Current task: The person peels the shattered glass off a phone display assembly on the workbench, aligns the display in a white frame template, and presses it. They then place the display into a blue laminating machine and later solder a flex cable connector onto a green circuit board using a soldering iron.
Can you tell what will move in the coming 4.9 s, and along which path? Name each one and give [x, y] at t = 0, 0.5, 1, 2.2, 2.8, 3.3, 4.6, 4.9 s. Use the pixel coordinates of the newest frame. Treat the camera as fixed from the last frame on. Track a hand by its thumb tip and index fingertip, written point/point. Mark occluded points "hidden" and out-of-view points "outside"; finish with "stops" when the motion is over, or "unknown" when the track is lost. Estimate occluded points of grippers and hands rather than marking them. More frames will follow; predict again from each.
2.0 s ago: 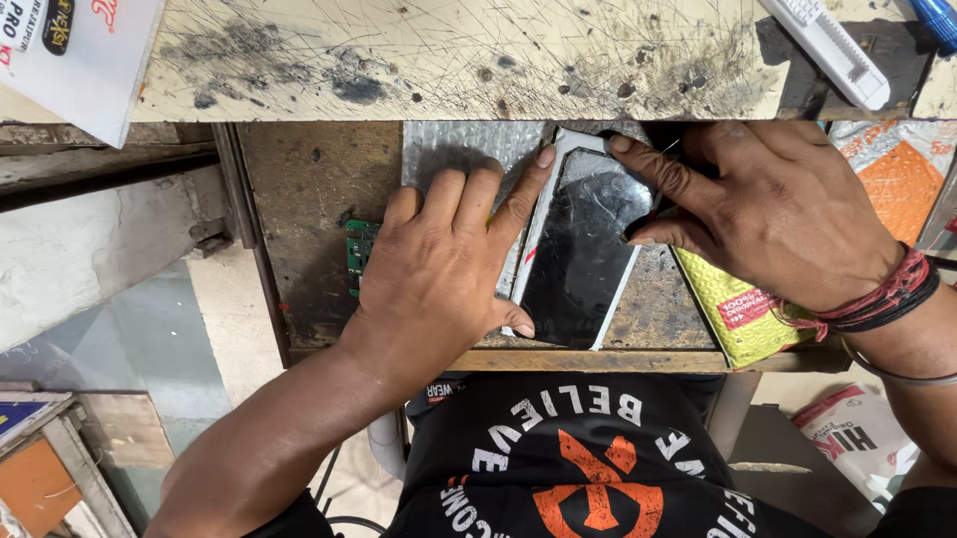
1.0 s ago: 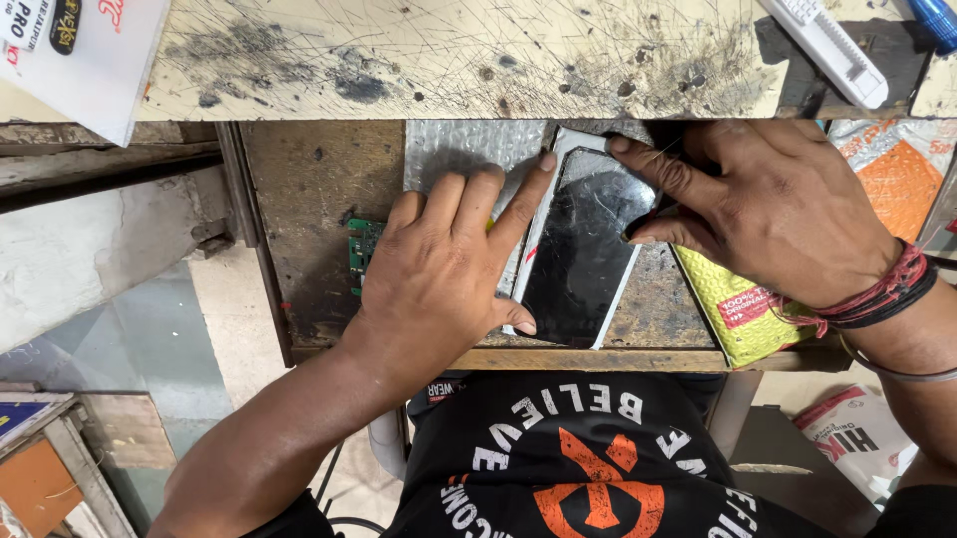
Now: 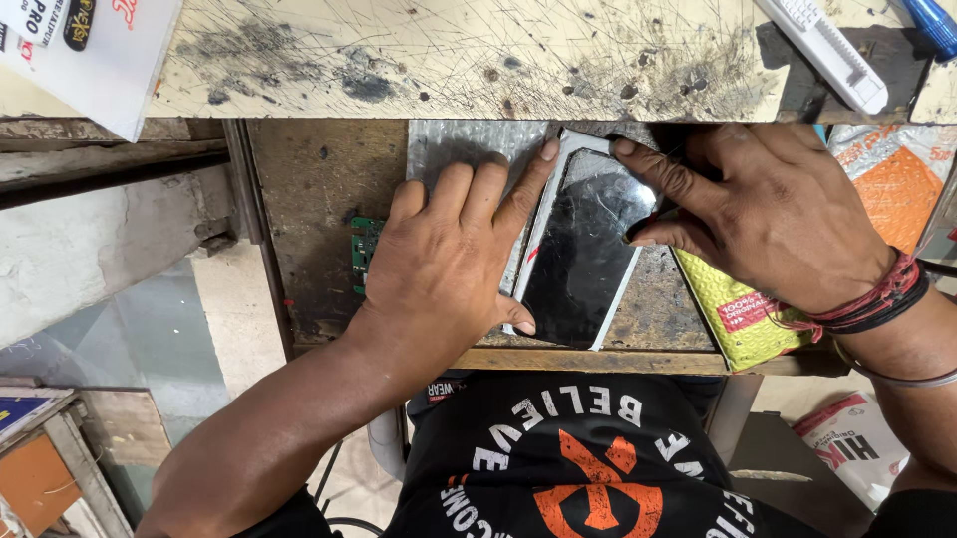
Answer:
left hand: [527, 335]/[539, 145] [526, 335]/[541, 148] [527, 334]/[538, 153] [527, 334]/[544, 151] [533, 330]/[544, 159] [532, 329]/[548, 171] [532, 325]/[551, 176] [532, 327]/[552, 183]

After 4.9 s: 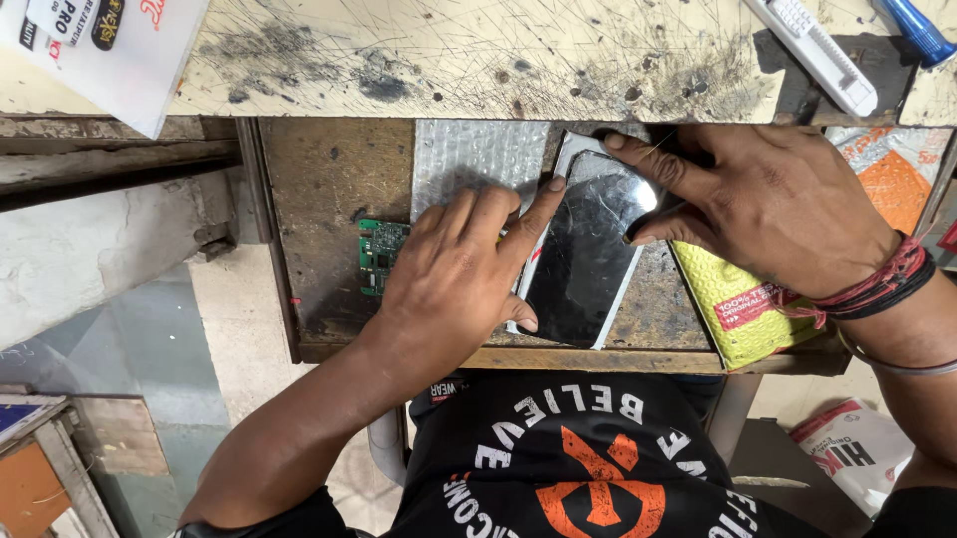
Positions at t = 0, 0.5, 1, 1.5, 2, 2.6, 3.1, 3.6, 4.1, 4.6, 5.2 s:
left hand: [534, 328]/[554, 185] [537, 323]/[556, 194] [538, 326]/[553, 195] [533, 326]/[545, 181] [537, 328]/[537, 168] [538, 329]/[538, 159] [534, 331]/[534, 166] [537, 331]/[538, 164] [533, 332]/[541, 164] [534, 331]/[543, 173] [539, 330]/[545, 177]

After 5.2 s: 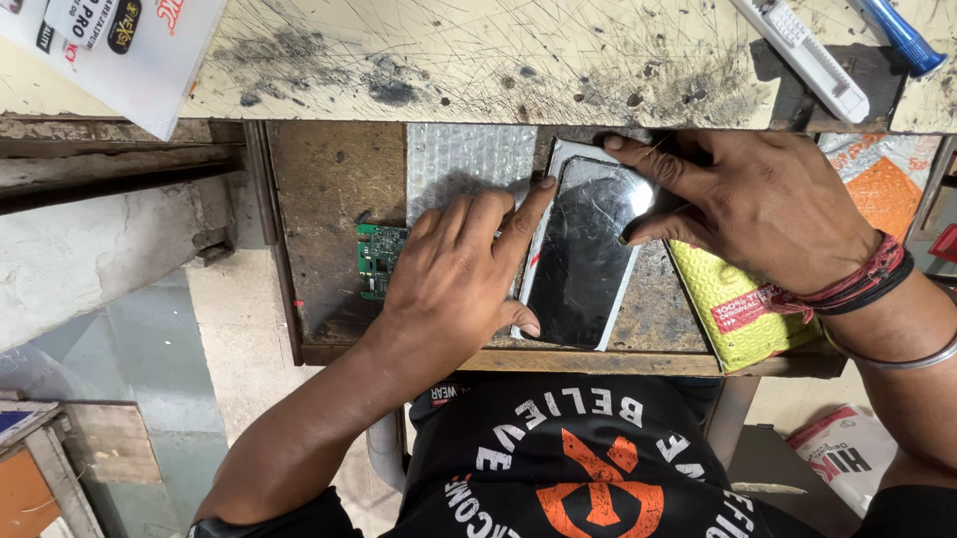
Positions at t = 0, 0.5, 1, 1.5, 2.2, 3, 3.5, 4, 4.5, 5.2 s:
left hand: [539, 333]/[545, 182] [535, 331]/[542, 191] [539, 333]/[534, 169] [538, 338]/[532, 156] [536, 338]/[532, 155] [536, 339]/[537, 161] [535, 337]/[535, 165] [538, 335]/[535, 169] [539, 335]/[533, 172] [537, 332]/[530, 205]

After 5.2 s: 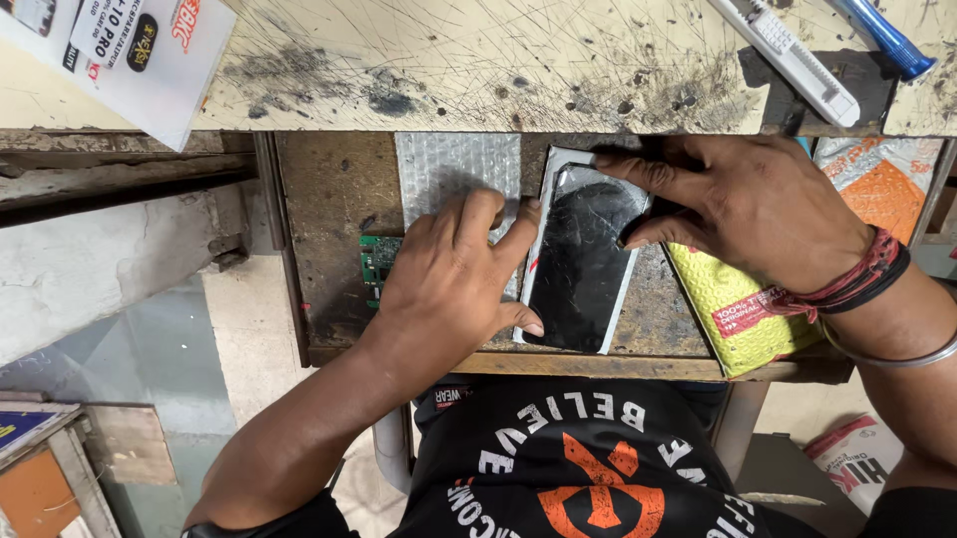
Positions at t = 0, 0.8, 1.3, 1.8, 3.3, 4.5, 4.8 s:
cracked black phone display: [583, 259] [582, 257] [583, 257] [581, 255] [585, 228] [574, 248] [575, 253]
white packaging sleeve with red print: [580, 253] [580, 251] [580, 251] [578, 250] [585, 223] [575, 239] [576, 246]
left hand: [539, 336]/[532, 210] [525, 362]/[523, 197] [526, 352]/[528, 215] [523, 350]/[523, 212] [538, 306]/[535, 178] [526, 327]/[522, 184] [520, 342]/[525, 211]
right hand: [635, 248]/[601, 160] [640, 246]/[636, 160] [638, 246]/[614, 158] [642, 231]/[627, 167] [655, 182]/[644, 132] [649, 204]/[678, 179] [641, 218]/[646, 165]

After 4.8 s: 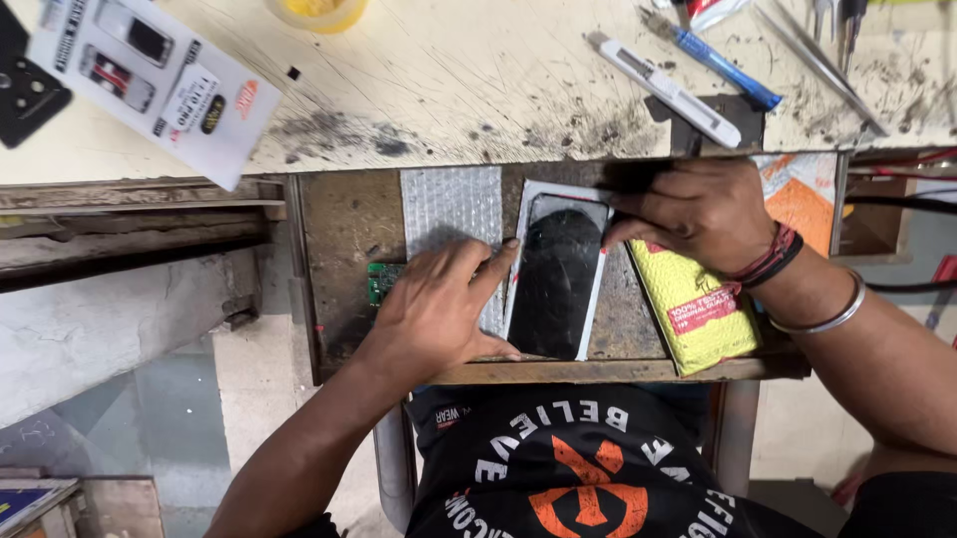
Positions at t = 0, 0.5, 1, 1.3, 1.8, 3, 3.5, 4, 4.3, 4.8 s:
left hand: [513, 364]/[510, 243] [511, 366]/[507, 263] [510, 370]/[505, 276] [512, 367]/[496, 265] [513, 367]/[494, 252] [516, 369]/[506, 259] [519, 368]/[499, 275] [525, 365]/[502, 284] [533, 366]/[500, 283] [537, 364]/[491, 280]
right hand: [611, 243]/[608, 197] [613, 251]/[602, 199] [614, 246]/[596, 201] [612, 240]/[611, 202] [616, 247]/[640, 214] [612, 260]/[652, 223] [600, 303]/[630, 220] [573, 381]/[615, 219] [578, 378]/[611, 218] [580, 366]/[610, 221]

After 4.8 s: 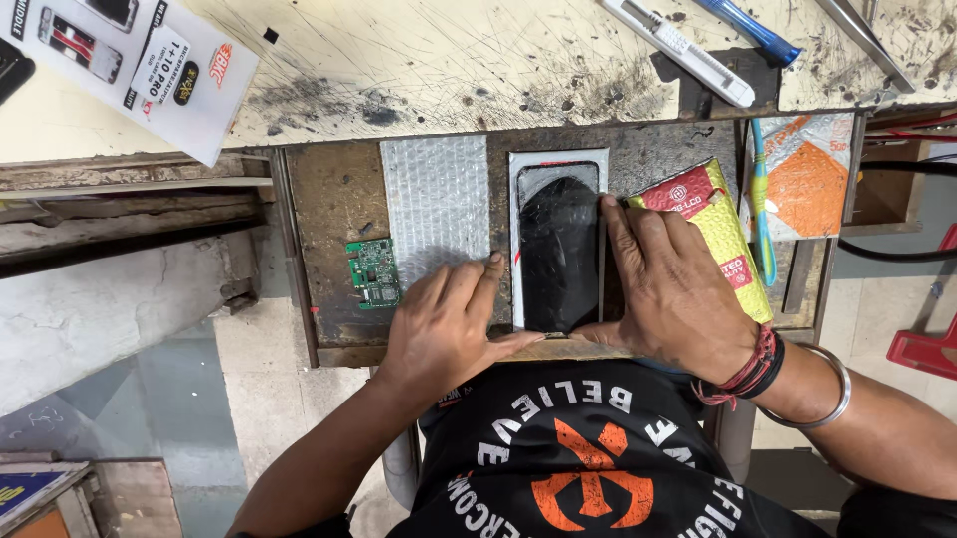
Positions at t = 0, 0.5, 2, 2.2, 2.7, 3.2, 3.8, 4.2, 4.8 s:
cracked black phone display: [559, 248] [562, 244] [569, 244] [570, 243] [440, 168] [495, 182] [531, 201] [548, 213] [564, 237]
white packaging sleeve with red print: [559, 241] [559, 237] [561, 235] [563, 234] [535, 152] [535, 152] [531, 149] [562, 163] [562, 163]
bubble wrap pouch: [438, 223] [434, 224] [436, 223] [436, 223] [392, 216] [409, 213] [416, 212] [426, 220] [426, 220]
small green circuit board: [374, 273] [374, 273] [374, 273] [374, 273] [360, 291] stops
left hand: [539, 341]/[490, 257] [538, 339]/[487, 252] [541, 346]/[491, 215] [542, 345]/[497, 214] [537, 328]/[482, 202] [531, 315]/[524, 252] [495, 293]/[489, 259] [494, 320]/[470, 265] [512, 336]/[499, 288]
right hand: [583, 343]/[613, 193] [588, 345]/[613, 194] [593, 340]/[614, 235] [592, 338]/[613, 240] [611, 309]/[627, 299] [585, 244]/[580, 180] [563, 263]/[562, 161] [566, 264]/[595, 169] [569, 297]/[631, 207]

